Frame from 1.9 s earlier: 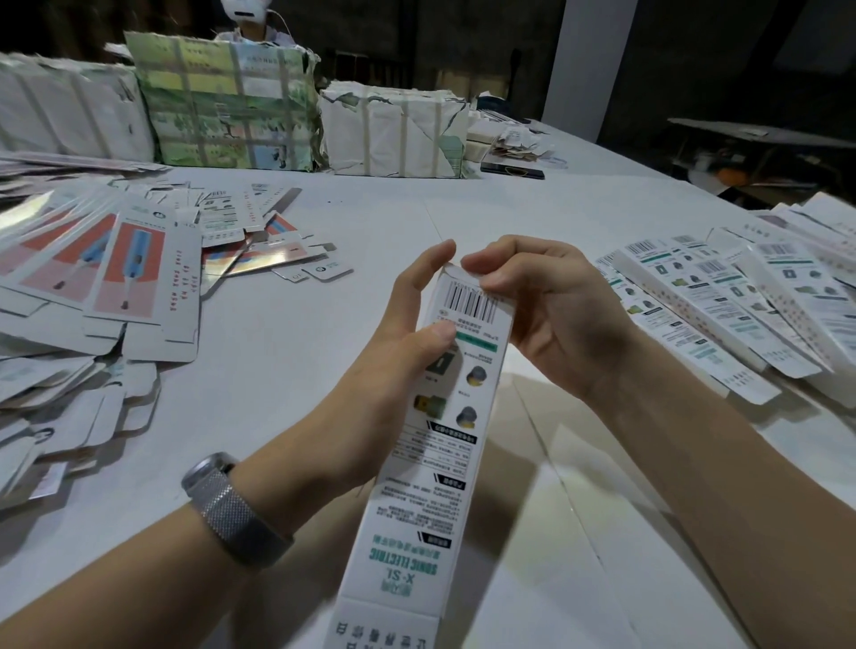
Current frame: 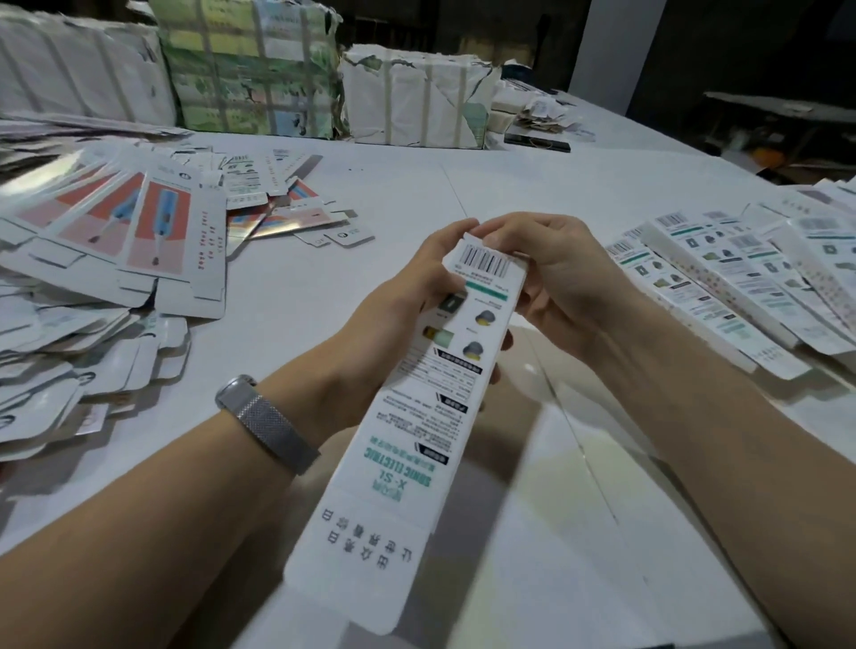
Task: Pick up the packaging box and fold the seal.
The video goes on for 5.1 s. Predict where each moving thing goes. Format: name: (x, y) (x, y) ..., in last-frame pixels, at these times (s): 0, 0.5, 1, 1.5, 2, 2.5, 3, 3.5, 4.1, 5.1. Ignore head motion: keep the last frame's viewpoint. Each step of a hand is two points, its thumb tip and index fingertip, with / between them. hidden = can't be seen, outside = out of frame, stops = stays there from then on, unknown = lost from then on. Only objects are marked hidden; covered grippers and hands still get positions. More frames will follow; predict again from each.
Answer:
white toothbrush packaging box: (417, 428) (429, 401) (444, 382) (515, 340) (822, 278) (770, 259) stops
white toothbrush packaging box: (171, 230) (171, 230) (171, 230) (171, 230) (171, 230) (171, 230) (211, 231) (233, 224) (412, 316) (448, 377)
left hand: (467, 285)/(499, 228) (435, 253)/(450, 226) (430, 242)/(430, 209) (420, 219)/(419, 178) (457, 241)/(476, 222) (339, 272)/(331, 230) (273, 270)/(262, 238) (288, 275)/(278, 228) (413, 328)/(471, 240) (476, 289)/(475, 227)
right hand: (483, 248)/(467, 246) (475, 228)/(441, 232) (462, 225)/(452, 201) (433, 285)/(462, 184) (745, 220)/(736, 175) (491, 235)/(478, 230) (445, 285)/(423, 284) (441, 290)/(421, 290) (480, 232)/(493, 167) (512, 213)/(523, 245)

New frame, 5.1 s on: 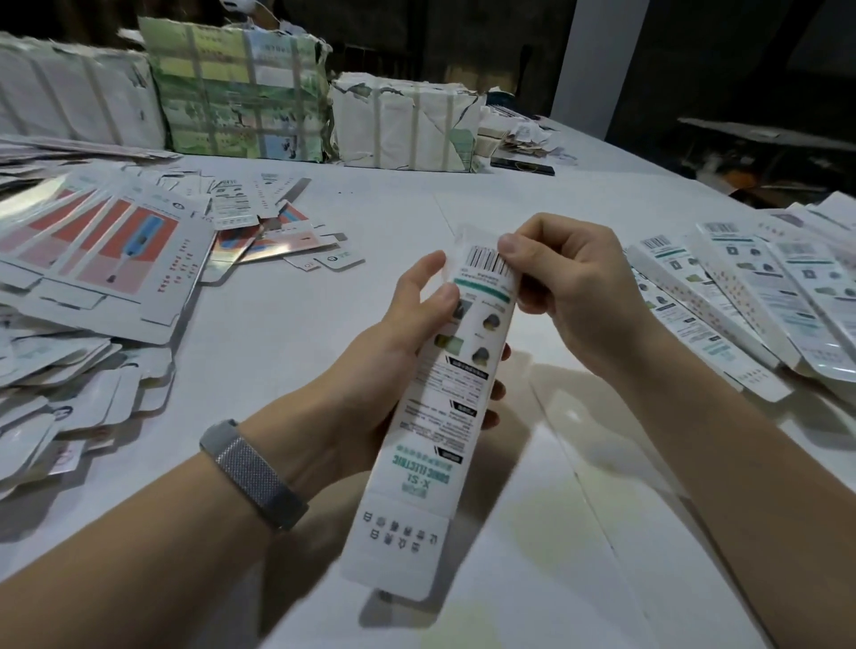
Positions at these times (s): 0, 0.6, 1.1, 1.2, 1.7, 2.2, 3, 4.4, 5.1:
white toothbrush packaging box: (441, 408) (461, 405) (475, 417) (474, 416) (468, 427) (462, 435) (446, 445) (389, 449) (419, 429)
left hand: (467, 316)/(464, 253) (451, 306)/(431, 217) (457, 319)/(453, 256) (458, 315)/(450, 252) (459, 317)/(458, 254) (468, 320)/(463, 242) (472, 341)/(462, 246) (451, 329)/(480, 275) (434, 298)/(434, 248)
right hand: (501, 240)/(512, 271) (479, 246)/(462, 216) (474, 262)/(467, 257) (475, 260)/(466, 247) (481, 274)/(480, 240) (487, 254)/(475, 267) (482, 268)/(466, 278) (495, 277)/(475, 286) (478, 254)/(460, 256)

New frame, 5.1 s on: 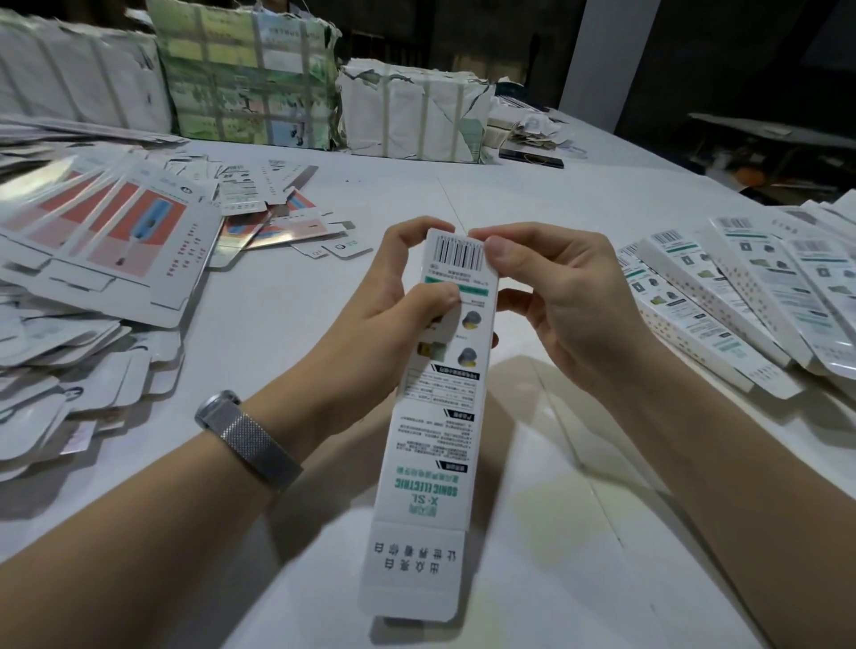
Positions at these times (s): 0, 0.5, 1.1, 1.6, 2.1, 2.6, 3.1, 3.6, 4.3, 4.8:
white toothbrush packaging box: (436, 415) (498, 364) (808, 298) (792, 286) stops
white toothbrush packaging box: (143, 240) (143, 240) hidden hidden (137, 218) (171, 206) (437, 281) (469, 304) (454, 393) (497, 399)
left hand: (446, 287)/(447, 236) (455, 248)/(424, 192) (446, 289)/(452, 227) (440, 299)/(460, 285) (230, 283)/(213, 248) (224, 257)/(249, 216) (397, 307)/(440, 258) (425, 366)/(478, 260) (447, 257)/(505, 307) (467, 266)/(457, 208)
right hand: (492, 243)/(473, 244) (458, 253)/(470, 189) (729, 251)/(733, 223) (641, 198)/(632, 189) (456, 305)/(436, 306) (444, 309)/(428, 311) (507, 228)/(556, 143) (485, 244)/(495, 180) (484, 234)/(490, 260) (503, 228)/(520, 256)

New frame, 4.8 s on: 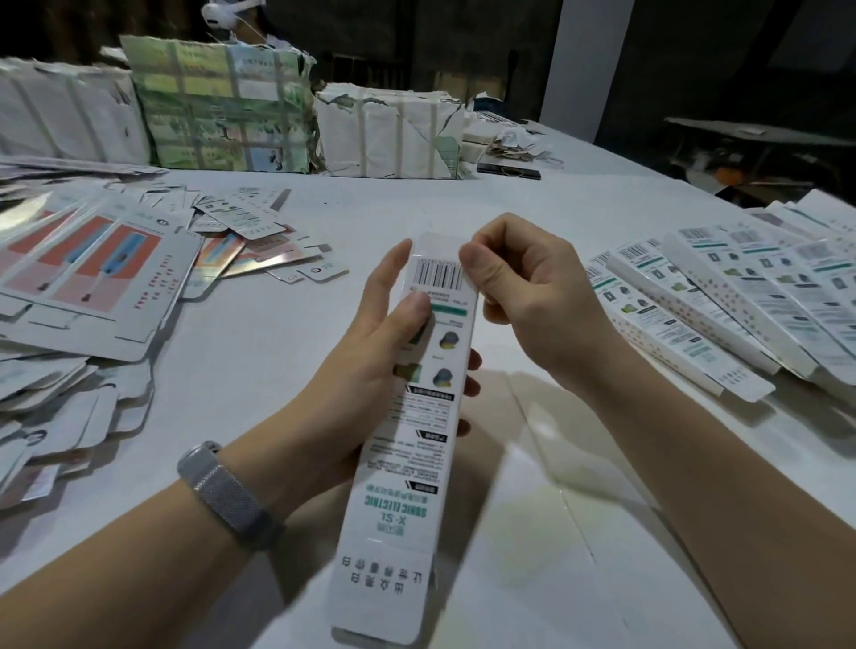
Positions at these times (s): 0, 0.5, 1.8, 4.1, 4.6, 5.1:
white toothbrush packaging box: (415, 435) (439, 440) (441, 462) (840, 249) (753, 228) (753, 228)
left hand: (425, 289)/(415, 232) (425, 303)/(419, 269) (456, 329)/(433, 258) unknown
right hand: (461, 249)/(478, 276) (448, 264)/(426, 261) (456, 291)/(446, 283) (758, 235)/(756, 186) (436, 325)/(414, 295) (430, 329)/(405, 309)

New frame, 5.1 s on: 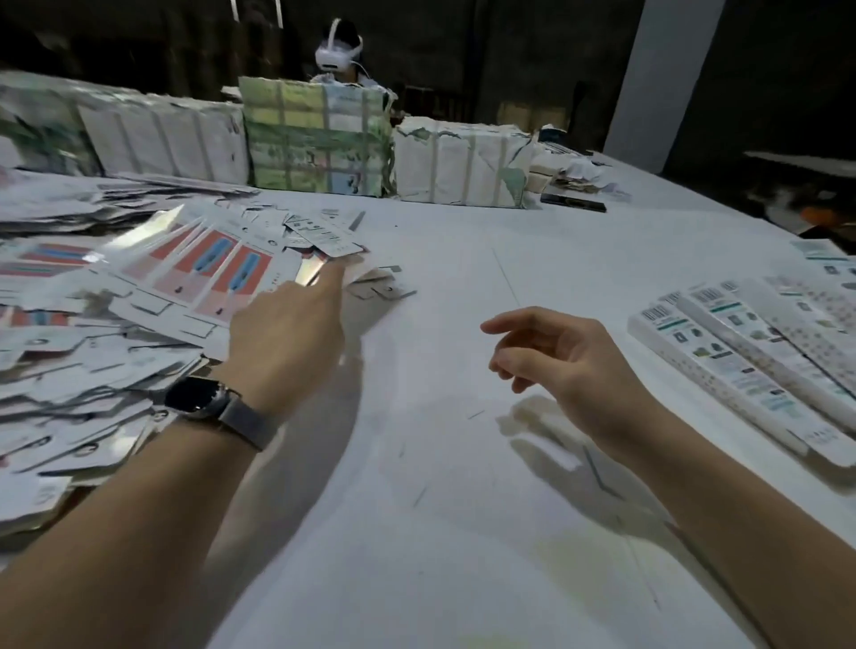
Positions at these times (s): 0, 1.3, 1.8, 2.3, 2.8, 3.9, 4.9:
white toothbrush packaging box: (243, 278) (469, 458) (487, 440) (505, 454) (517, 463) (500, 461) (629, 297)
left hand: (317, 306)/(333, 262) (499, 349)/(512, 368) (469, 295)/(473, 268) (481, 305)/(497, 292) (508, 323)/(517, 289) (494, 323)/(518, 287) (502, 307)/(481, 248)
right hand: (501, 356)/(480, 334) (544, 303)/(556, 329) (526, 300)/(509, 273) (535, 310)/(517, 306) (557, 291)/(555, 305) (553, 294)/(520, 300) (586, 318)/(578, 242)

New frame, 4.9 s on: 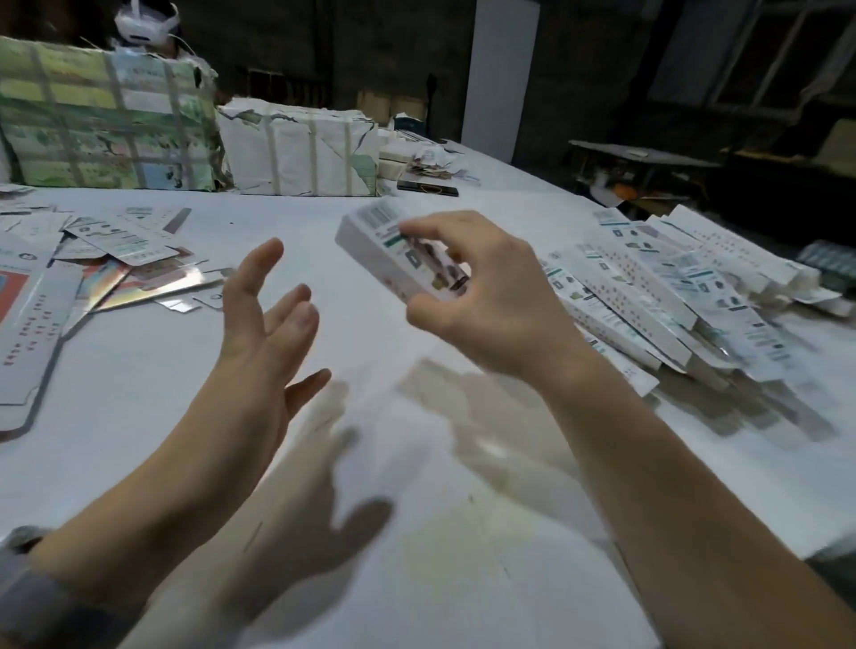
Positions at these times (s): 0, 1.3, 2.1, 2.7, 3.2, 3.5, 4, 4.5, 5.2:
white toothbrush packaging box: (428, 274) (567, 320) stops
white toothbrush packaging box: (20, 321) (44, 287) (293, 401) (307, 455) (325, 480) (342, 461) (360, 464) (359, 481) (328, 491)
left hand: (301, 302)/(275, 237) (89, 334)/(114, 271) (375, 358)/(342, 316) (370, 272)/(367, 330) (347, 339)/(315, 252) (340, 353)/(318, 259) (336, 355)/(318, 292) (344, 345)/(304, 256) (343, 358)/(334, 274)
right hand: (410, 301)/(396, 223) (347, 347)/(329, 335) (357, 288)/(351, 238) (366, 271)/(366, 295) (379, 268)/(399, 296) (366, 270)/(371, 240) (364, 265)/(344, 281) (375, 287)/(385, 246) (372, 293)/(369, 305)

